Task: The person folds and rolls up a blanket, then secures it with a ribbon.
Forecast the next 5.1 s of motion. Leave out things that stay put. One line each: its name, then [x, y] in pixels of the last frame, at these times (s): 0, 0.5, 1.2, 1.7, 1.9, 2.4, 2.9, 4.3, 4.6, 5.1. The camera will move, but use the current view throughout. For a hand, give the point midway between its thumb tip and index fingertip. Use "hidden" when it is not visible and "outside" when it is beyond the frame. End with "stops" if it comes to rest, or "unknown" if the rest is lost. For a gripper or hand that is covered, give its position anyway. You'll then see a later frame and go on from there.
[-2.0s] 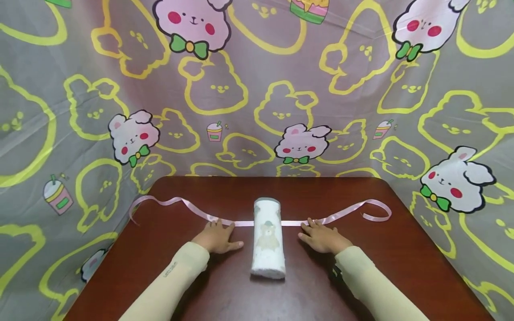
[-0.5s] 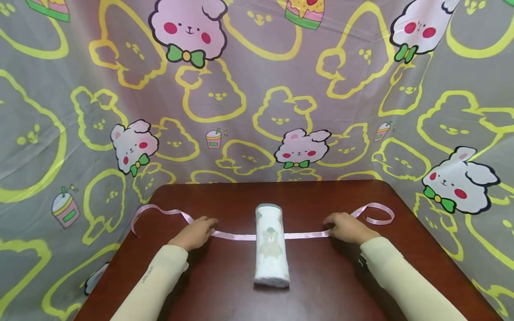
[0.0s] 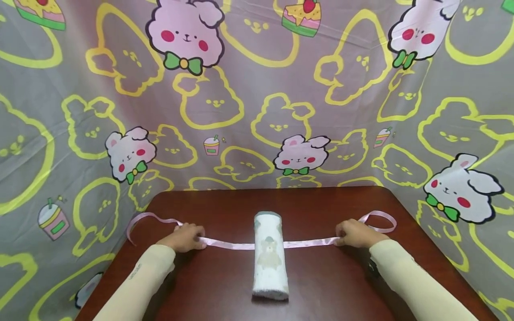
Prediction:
pink satin ribbon: [289, 244] [289, 244] [289, 242] [289, 240] [289, 240] [288, 240] [285, 230] [226, 249] [269, 238] [268, 238]
left hand: [204, 245] [196, 242] [183, 230] [170, 224] [167, 225] [169, 226] [171, 227] [168, 218] [168, 219] [174, 218]
right hand: [336, 243] [338, 234] [350, 213] [356, 189] [354, 177] [334, 157] [288, 153] [177, 246] [179, 259] [169, 278]

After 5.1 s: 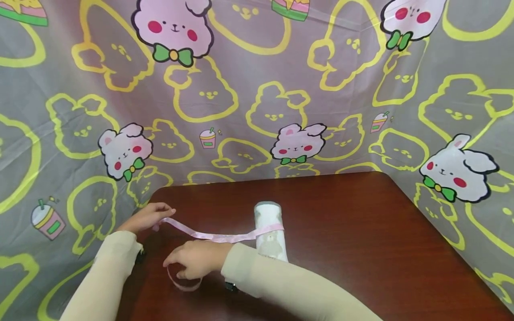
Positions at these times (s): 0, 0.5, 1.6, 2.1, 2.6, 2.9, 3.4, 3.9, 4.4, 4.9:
pink satin ribbon: [267, 229] [234, 254] [267, 230] stops
left hand: [173, 213] [172, 215] [162, 222] [162, 213] [180, 195] [193, 187] [214, 184] [239, 180] [272, 190] [293, 213]
right hand: [170, 272] [206, 245] [284, 225] [284, 231] [283, 231] [284, 232] [284, 232] [284, 232] [286, 231] [288, 228]

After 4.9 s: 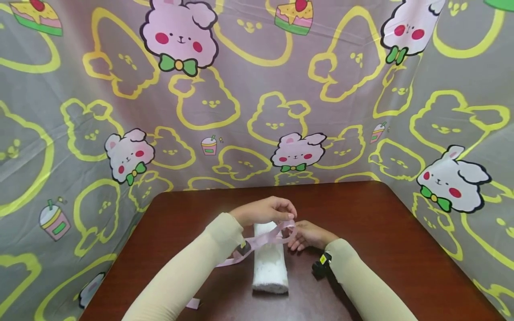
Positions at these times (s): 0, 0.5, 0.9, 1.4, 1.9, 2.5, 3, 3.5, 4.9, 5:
left hand: [293, 219] [256, 227] [237, 248] [227, 265] [225, 265] [236, 252] [249, 245] [252, 244] [257, 246] [257, 246]
right hand: [287, 235] [287, 242] [292, 254] [299, 253] [328, 255] [375, 253] [304, 241] [281, 247] [279, 258] [278, 257]

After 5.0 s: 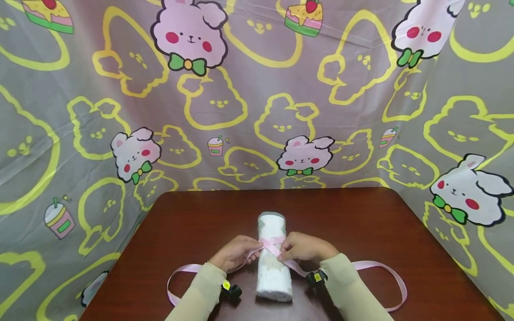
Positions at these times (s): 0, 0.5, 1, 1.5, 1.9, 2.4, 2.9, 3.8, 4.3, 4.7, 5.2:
right hand: [283, 262] [279, 259] [275, 252] [276, 243] [274, 235] [275, 233] [275, 231] [272, 231] [273, 224] [276, 229] [280, 223]

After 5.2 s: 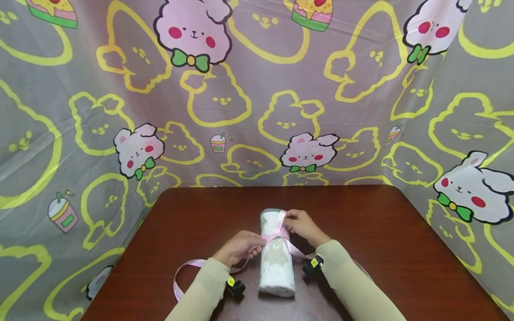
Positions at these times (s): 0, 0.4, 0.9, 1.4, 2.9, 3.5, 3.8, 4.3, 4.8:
left hand: [264, 246] [264, 247] [264, 247] [263, 248] [248, 239] [259, 239] [262, 241] [261, 240] [258, 246]
right hand: [283, 221] [289, 210] [283, 218] [309, 186] [368, 223] [294, 225] [287, 233] [293, 240] [294, 238]

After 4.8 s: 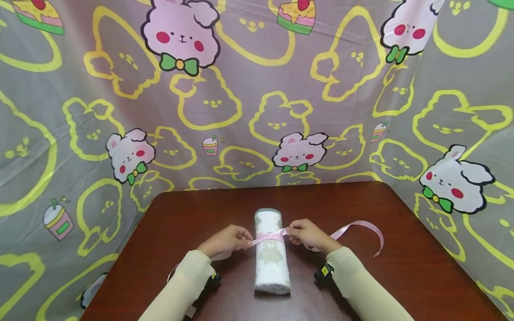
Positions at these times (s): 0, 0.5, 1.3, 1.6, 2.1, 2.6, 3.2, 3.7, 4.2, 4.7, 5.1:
left hand: [252, 245] [249, 250] [239, 254] [237, 256] [240, 249] [251, 237] [255, 229] [260, 223] [261, 230] [266, 236] [264, 237]
right hand: [287, 236] [284, 233] [296, 240] [297, 241] [292, 233] [288, 222] [289, 222] [289, 222] [278, 222] [266, 227] [267, 229]

